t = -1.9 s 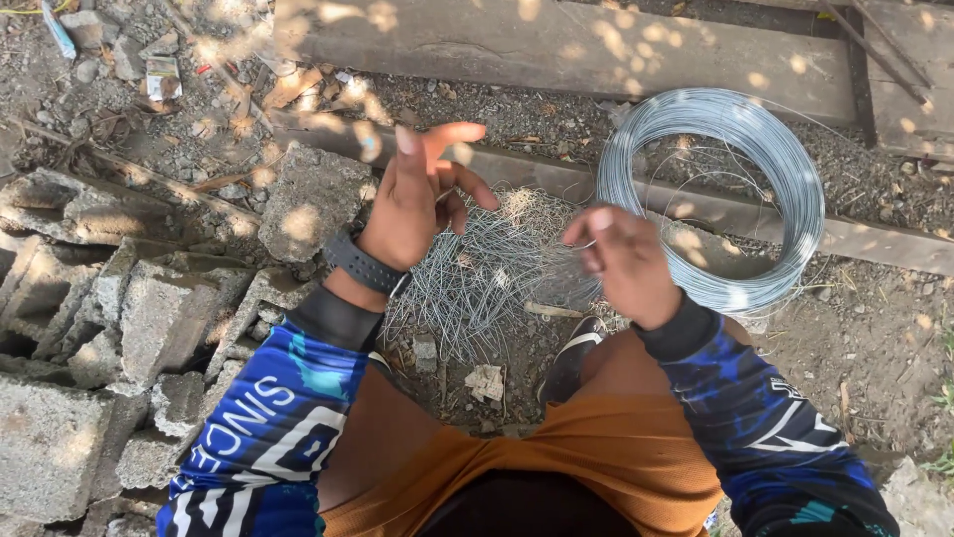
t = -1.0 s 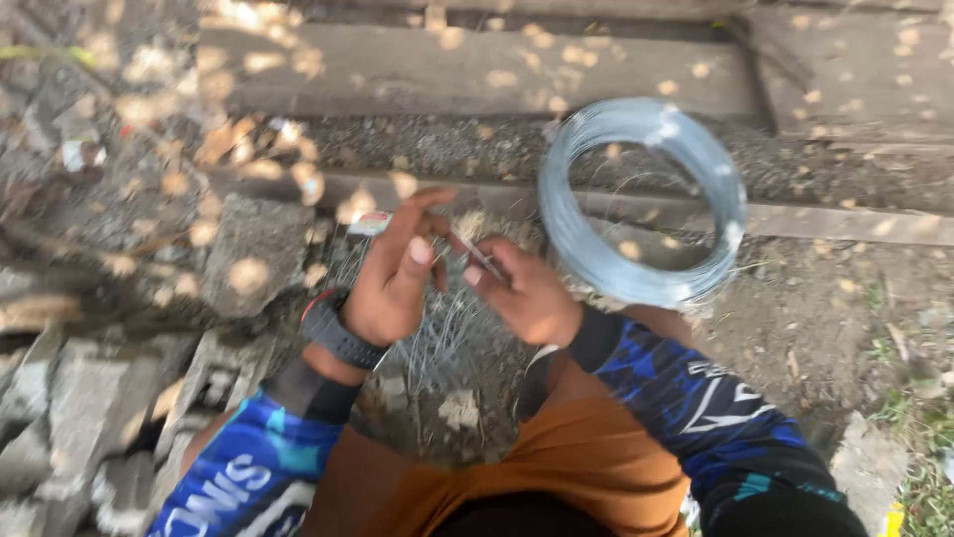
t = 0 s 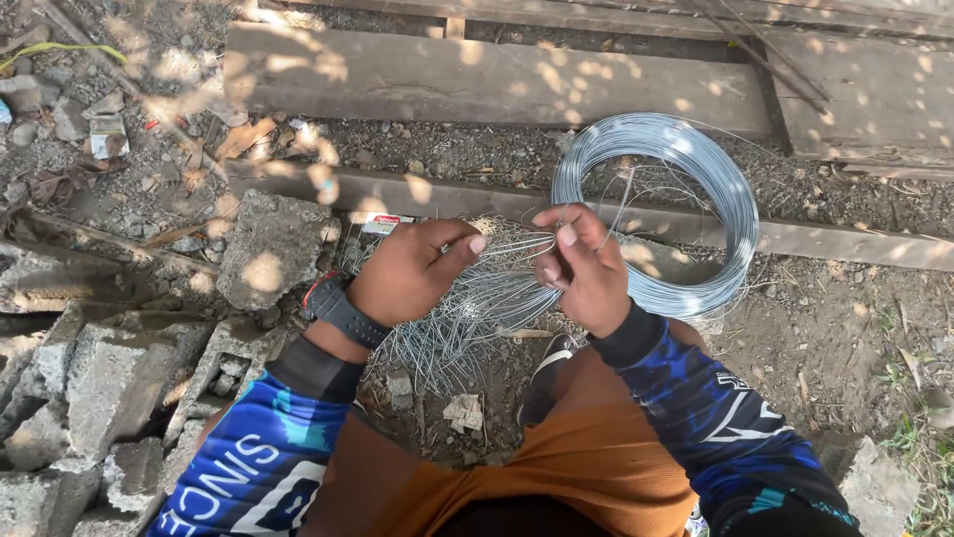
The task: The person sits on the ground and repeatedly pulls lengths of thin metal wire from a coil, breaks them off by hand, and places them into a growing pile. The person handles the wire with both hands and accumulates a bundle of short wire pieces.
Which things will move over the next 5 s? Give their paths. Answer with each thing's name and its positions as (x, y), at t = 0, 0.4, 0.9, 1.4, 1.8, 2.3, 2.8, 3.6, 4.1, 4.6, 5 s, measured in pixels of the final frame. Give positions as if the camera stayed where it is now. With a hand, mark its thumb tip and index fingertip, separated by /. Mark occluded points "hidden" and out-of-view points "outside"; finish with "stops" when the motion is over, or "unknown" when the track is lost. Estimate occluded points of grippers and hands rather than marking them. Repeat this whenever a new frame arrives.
bundle of bent wire pieces: (540, 283) (547, 282) (538, 284) (541, 284) (553, 271) (512, 281) (500, 283) (548, 268) (504, 283) (512, 278) (484, 292)
bent wire piece: (514, 245) (514, 245) (462, 168) (490, 215) (504, 237) hidden hidden hidden hidden hidden hidden
left hand: (472, 241)/(482, 247) (468, 267)/(469, 257) (430, 199)/(434, 209) (462, 236)/(453, 244) (463, 250)/(438, 240) (340, 170)/(414, 164) (358, 188)/(440, 165) (329, 157)/(379, 143) (297, 227)/(388, 173) (392, 246)/(442, 200) (472, 246)/(485, 240)
right hand: (567, 229)/(538, 220) (580, 220)/(547, 215) (519, 251)/(512, 213) (520, 244)/(520, 190) (583, 225)/(565, 212) (492, 269)/(491, 288) (482, 274)/(486, 292) (574, 222)/(588, 163) (478, 271)/(476, 222) (485, 267)/(482, 209) (468, 316)/(474, 273)

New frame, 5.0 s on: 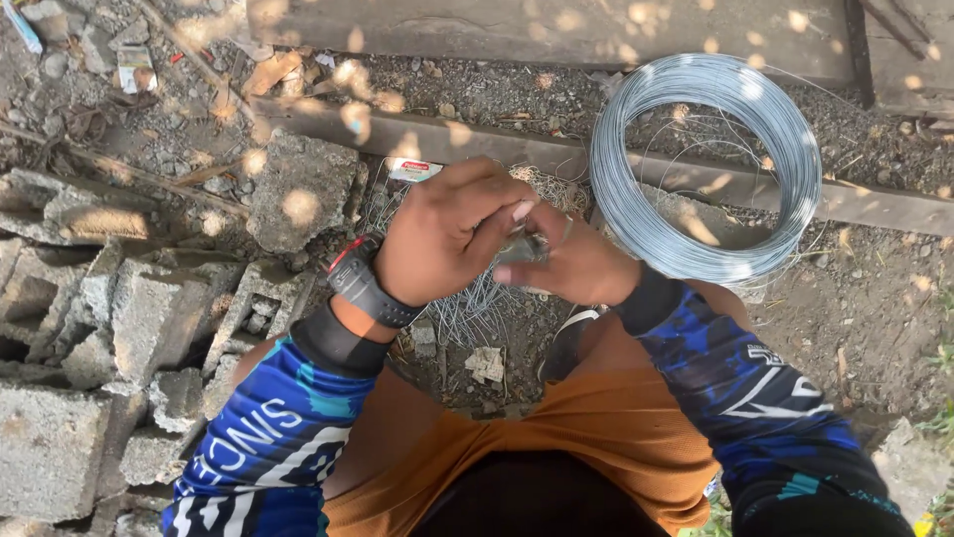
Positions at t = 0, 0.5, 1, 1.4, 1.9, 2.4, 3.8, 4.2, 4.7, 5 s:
bundle of bent wire pieces: (522, 251) (522, 239) (571, 240) (613, 235) (607, 235) (628, 207) (538, 253) (524, 269) (558, 219) (577, 233)
bent wire piece: hidden hidden hidden hidden hidden hidden (376, 78) (414, 96) (455, 128) (456, 117)
left hand: (517, 204)/(532, 198) (521, 162)/(537, 154) (438, 131)/(448, 144) (442, 266)/(388, 246) (441, 283)/(439, 284) (426, 215)/(424, 215) (395, 100)/(386, 95) (432, 128)/(433, 114) (452, 130)/(465, 164) (460, 130)/(474, 151)
right hand: (503, 275)/(513, 229) (493, 253)/(498, 211) (564, 204)/(574, 203) (610, 198)/(625, 197) (599, 209)/(614, 206) (590, 195)/(602, 191) (529, 253)/(503, 257) (519, 251)/(491, 260) (552, 197)/(569, 110) (594, 200)/(568, 151)

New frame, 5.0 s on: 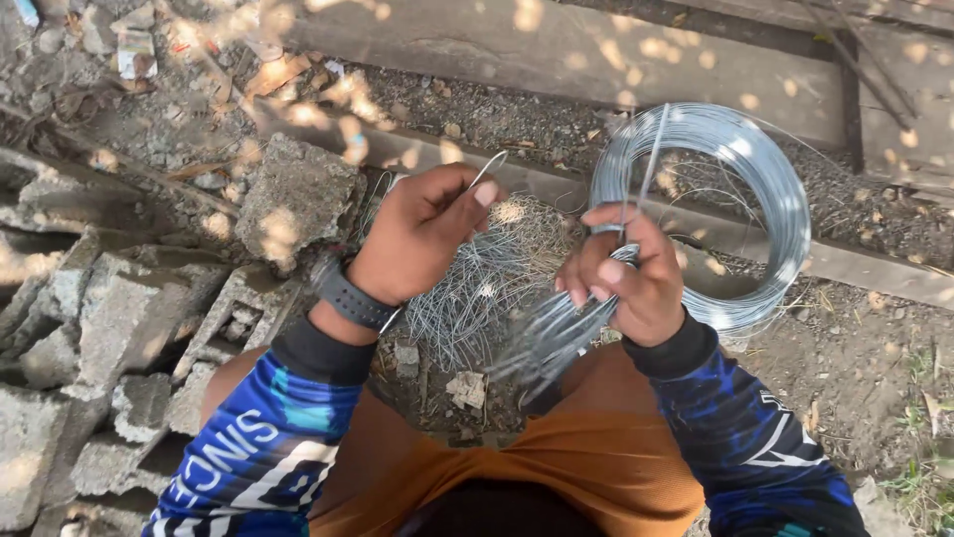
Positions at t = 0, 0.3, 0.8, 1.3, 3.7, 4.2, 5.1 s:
bundle of bent wire pieces: (593, 298) (562, 321) (561, 312) (567, 312) (561, 273) (646, 227) (628, 224)
bent wire piece: (480, 176) (477, 168) (505, 215) (508, 219) hidden hidden hidden
left hand: (483, 190)/(495, 210) (472, 173)/(488, 214) (507, 213)/(506, 247) (515, 219)/(528, 223) unknown
right hand: (613, 268)/(589, 213) (570, 305)/(541, 301) (570, 297)/(528, 215) (573, 301)/(533, 213) (559, 231)/(549, 265) (675, 157)/(653, 161) (645, 164)/(625, 172)

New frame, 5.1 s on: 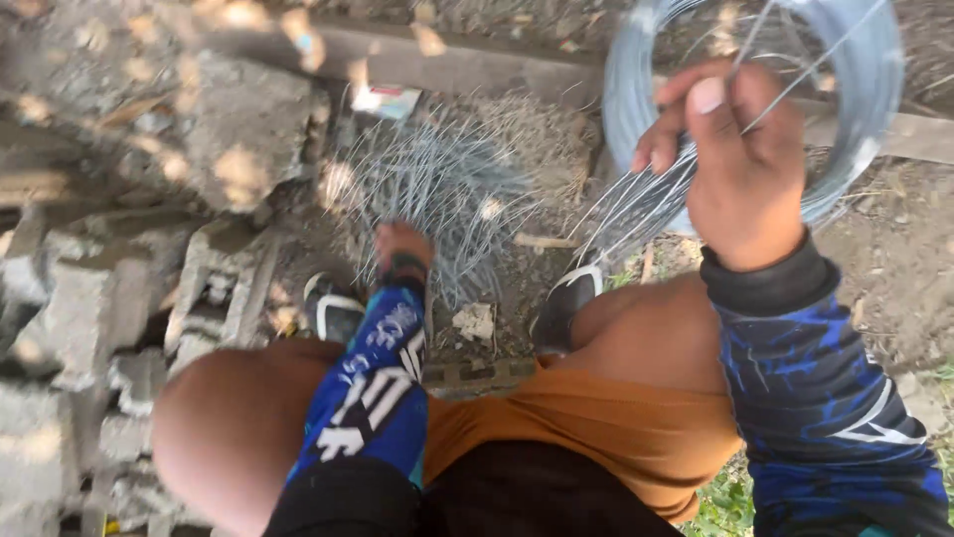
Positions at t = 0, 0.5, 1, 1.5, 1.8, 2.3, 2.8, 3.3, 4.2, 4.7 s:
bundle of bent wire pieces: (671, 176) (659, 195) (632, 217) (571, 214) (561, 242) (530, 234) (586, 218) (573, 273) (553, 296) (628, 257)
small bunch of loose wires: hidden hidden (368, 120) (375, 62) (342, 45) (280, 108) (214, 156) (420, 141) (417, 111) (427, 127)
left hand: (428, 228)/(399, 222) (396, 217)/(386, 211) (365, 161)/(356, 165) (382, 82)/(375, 58) (350, 53)/(394, 30) (295, 62)/(354, 97) (96, 68)/(175, 107) (488, 186)/(478, 166) (438, 138)/(433, 142) (440, 151)/(434, 145)
right hand: (702, 83)/(670, 95) (705, 102)/(664, 117) (661, 127)/(626, 133) (520, 220)/(516, 178) (514, 232)/(522, 156) (499, 222)/(506, 205) (559, 193)/(554, 187) (556, 200)/(538, 205) (530, 244)/(526, 157) (717, 198)/(687, 171)

